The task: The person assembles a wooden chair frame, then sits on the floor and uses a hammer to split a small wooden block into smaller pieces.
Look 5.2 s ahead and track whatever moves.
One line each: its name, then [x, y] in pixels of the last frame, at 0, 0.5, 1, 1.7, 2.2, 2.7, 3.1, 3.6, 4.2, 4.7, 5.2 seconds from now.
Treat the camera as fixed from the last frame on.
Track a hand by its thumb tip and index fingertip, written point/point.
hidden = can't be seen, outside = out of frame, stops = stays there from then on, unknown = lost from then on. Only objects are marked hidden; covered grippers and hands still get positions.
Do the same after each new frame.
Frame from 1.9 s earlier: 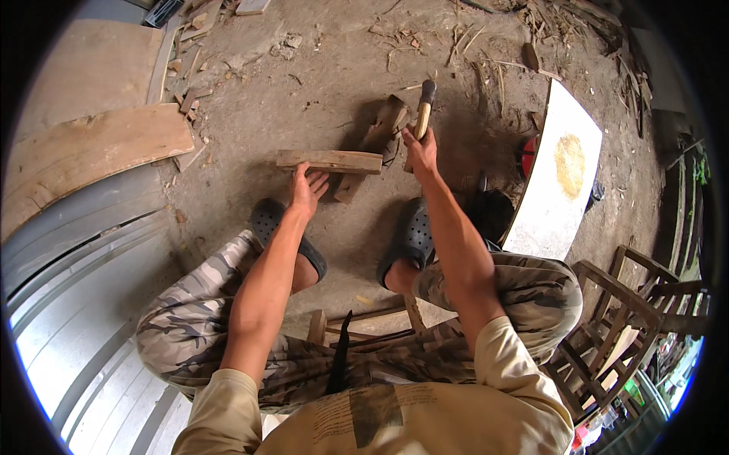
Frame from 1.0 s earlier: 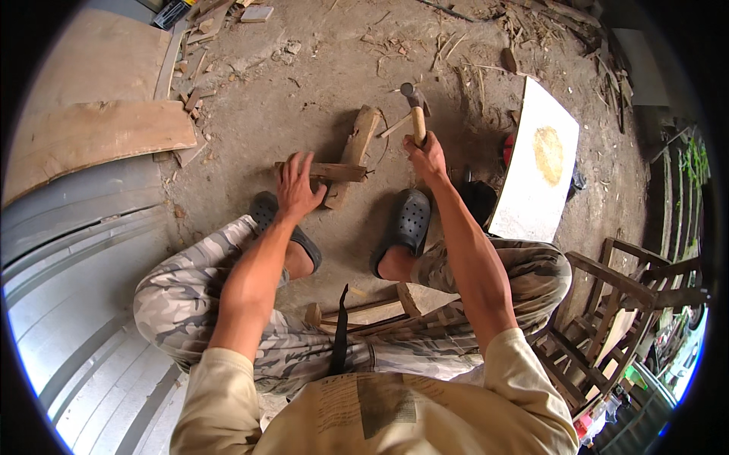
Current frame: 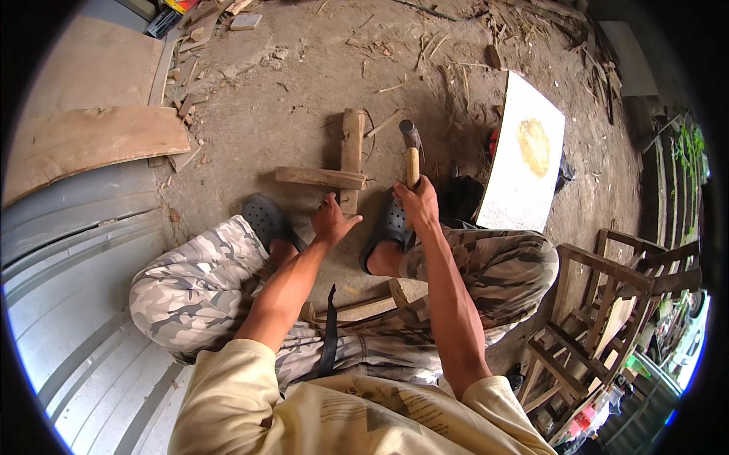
claw hammer with wooden handle: [412, 162] [409, 154] [403, 160] [423, 177] [385, 217] [405, 211] [423, 184] [437, 196] [414, 202] [413, 202] [401, 222]
short dark wooden block: [320, 177] [322, 171] [325, 176] [338, 172] stops
left hand: [353, 215]/[332, 196] [327, 183]/[313, 164] [324, 186]/[315, 167] [332, 183]/[335, 161] [336, 191]/[332, 165] [336, 195]/[333, 168] [337, 197]/[333, 168] [337, 202]/[334, 170] stops
right hand: [398, 184]/[406, 185] [394, 174]/[403, 178] [396, 176]/[405, 184] [411, 192]/[423, 186] [381, 229]/[392, 222] [397, 215]/[403, 212] [401, 187]/[405, 201] [417, 195]/[416, 210] [420, 215]/[423, 206] [422, 207]/[424, 200] [416, 217]/[415, 208]

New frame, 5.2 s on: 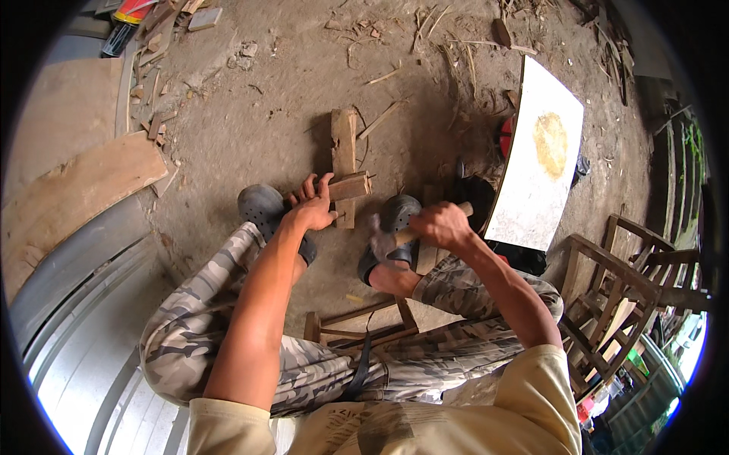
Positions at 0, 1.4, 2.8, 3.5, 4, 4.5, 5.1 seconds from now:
claw hammer with wooden handle: [404, 235] [412, 215] [393, 222] [417, 190] [409, 227] [395, 210] [396, 225]
right hand: [420, 229]/[419, 219] [394, 221]/[398, 231] [377, 222]/[382, 224] [425, 203]/[429, 197] [417, 224]/[417, 213] [378, 215]/[383, 224] [368, 215]/[371, 223]

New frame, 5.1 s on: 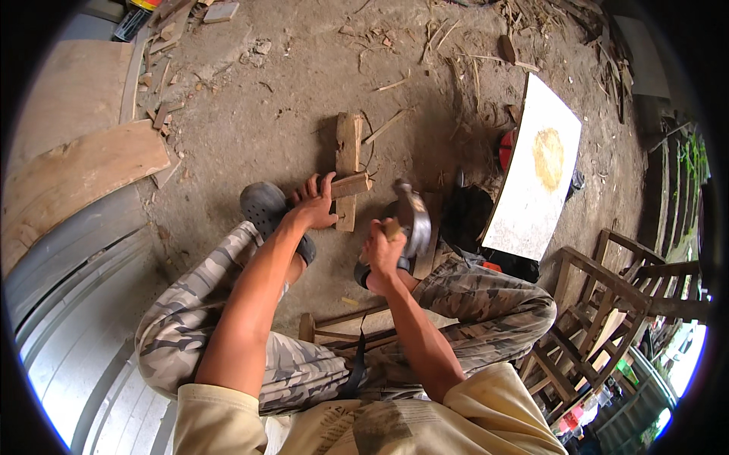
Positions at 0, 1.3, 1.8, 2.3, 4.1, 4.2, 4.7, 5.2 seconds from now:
claw hammer with wooden handle: [396, 230] [398, 209] [401, 216] [397, 212] [400, 212] [395, 204] [381, 180] [408, 203]
short dark wooden block: [333, 189] [328, 186] [326, 182] [330, 183] [324, 181] [324, 178] [319, 174] [319, 170]
left hand: [336, 218]/[327, 173] [329, 215]/[321, 175] [327, 210]/[317, 170] [329, 214]/[321, 173] [327, 211]/[313, 173] [326, 208]/[313, 168] [322, 204]/[310, 167] [332, 185]/[306, 158]
right hand: [370, 219]/[372, 227] [383, 200]/[384, 212] [382, 214]/[382, 225] [387, 217]/[395, 219] [387, 200]/[389, 217] [376, 190]/[380, 204] [364, 176]/[371, 186] [390, 206]/[397, 217]

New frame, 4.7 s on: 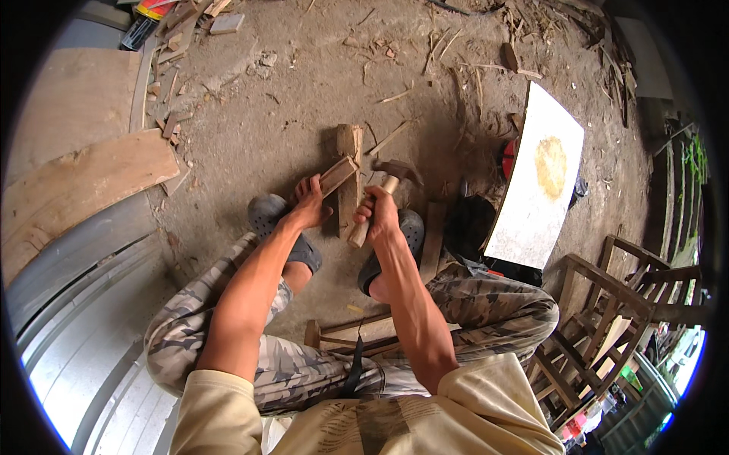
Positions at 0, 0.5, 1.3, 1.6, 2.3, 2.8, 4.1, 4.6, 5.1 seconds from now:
claw hammer with wooden handle: [385, 191] [411, 214] [440, 258] [413, 256] [358, 226] [354, 217] [354, 234] [345, 230] [373, 225]
short dark wooden block: [325, 184] [324, 181] [339, 205] [346, 198] [342, 208] [339, 203] [348, 203] [346, 201] [339, 203]
left hand: [328, 213]/[316, 177] [338, 195]/[312, 168] [334, 216]/[325, 183] [335, 208]/[336, 176] [319, 187]/[316, 180] [351, 217]/[343, 190] [342, 227]/[335, 203] [318, 226]/[318, 200] [315, 227]/[314, 200]
right hand: [369, 187]/[375, 197] [394, 217]/[401, 227] [423, 272]/[426, 270] [405, 269]/[404, 268] [359, 220]/[361, 229] [343, 208]/[345, 212] [346, 244]/[345, 243] [348, 258]/[357, 234] [370, 249]/[383, 225]

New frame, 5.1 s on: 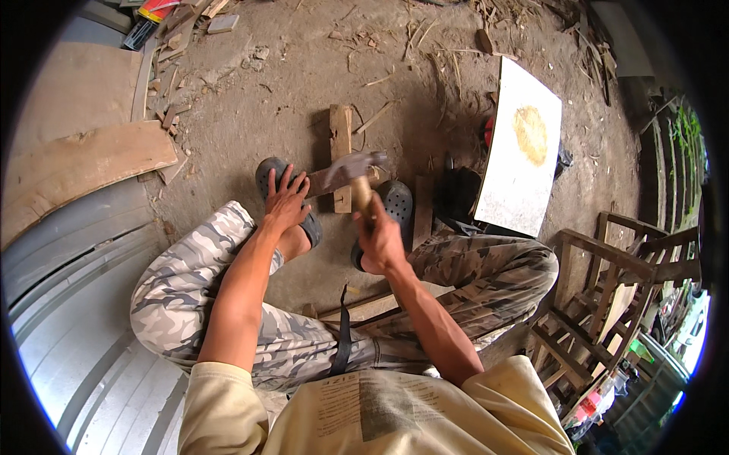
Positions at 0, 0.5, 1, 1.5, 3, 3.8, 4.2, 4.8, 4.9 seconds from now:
claw hammer with wooden handle: [361, 192] [331, 207] [352, 187] [414, 186] [432, 209] [363, 187] [349, 193] [462, 207] [453, 203]
left hand: [307, 207]/[305, 181] [307, 208]/[306, 180] [307, 205]/[307, 179] [312, 202]/[307, 178] [372, 160]/[360, 168] [325, 197]/[317, 164] [320, 197]/[312, 165] [386, 173]/[382, 161] [383, 175]/[378, 161]
right hand: [359, 216]/[371, 193] [338, 233]/[346, 205] [348, 211]/[362, 190] [405, 202]/[419, 190] [423, 226]/[431, 214] [354, 209]/[368, 192] [349, 216]/[366, 192] [455, 221]/[457, 212] [447, 216]/[448, 207]

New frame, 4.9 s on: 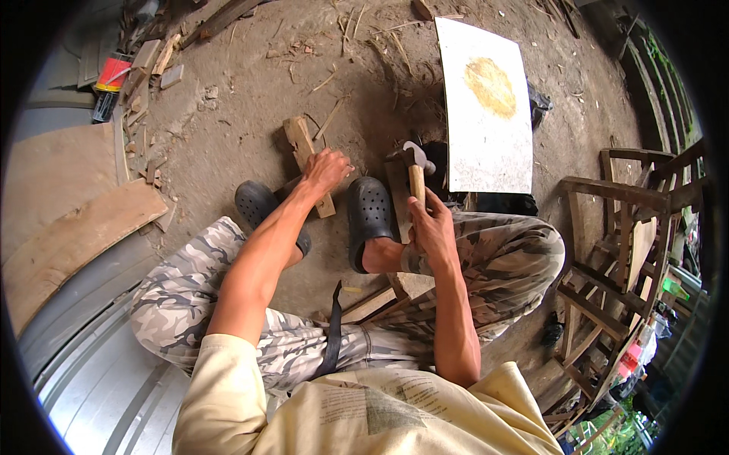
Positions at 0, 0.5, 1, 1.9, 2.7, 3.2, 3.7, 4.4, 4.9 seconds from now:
claw hammer with wooden handle: [417, 182] [402, 178] [388, 174] [349, 143] [372, 135] [428, 168] [414, 175] [410, 180] [396, 183]
short dark wooden block: [300, 184] [308, 179] [300, 165] [310, 172] [306, 171] [310, 185] [312, 197] [302, 194] [299, 183]
left hand: [352, 172]/[344, 160] [329, 185]/[310, 160] [291, 154]/[288, 160] [297, 158]/[299, 170] [295, 157]/[294, 165] [323, 188]/[296, 176] [317, 207]/[305, 190] [296, 202]/[294, 181] [313, 191]/[288, 171]
right hand: [411, 197]/[416, 188] [392, 192]/[391, 194] [377, 194]/[378, 195] [334, 157]/[346, 150] [362, 156]/[370, 162] [408, 191]/[416, 204] [400, 191]/[406, 205] [394, 195]/[404, 210] [386, 203]/[398, 213]

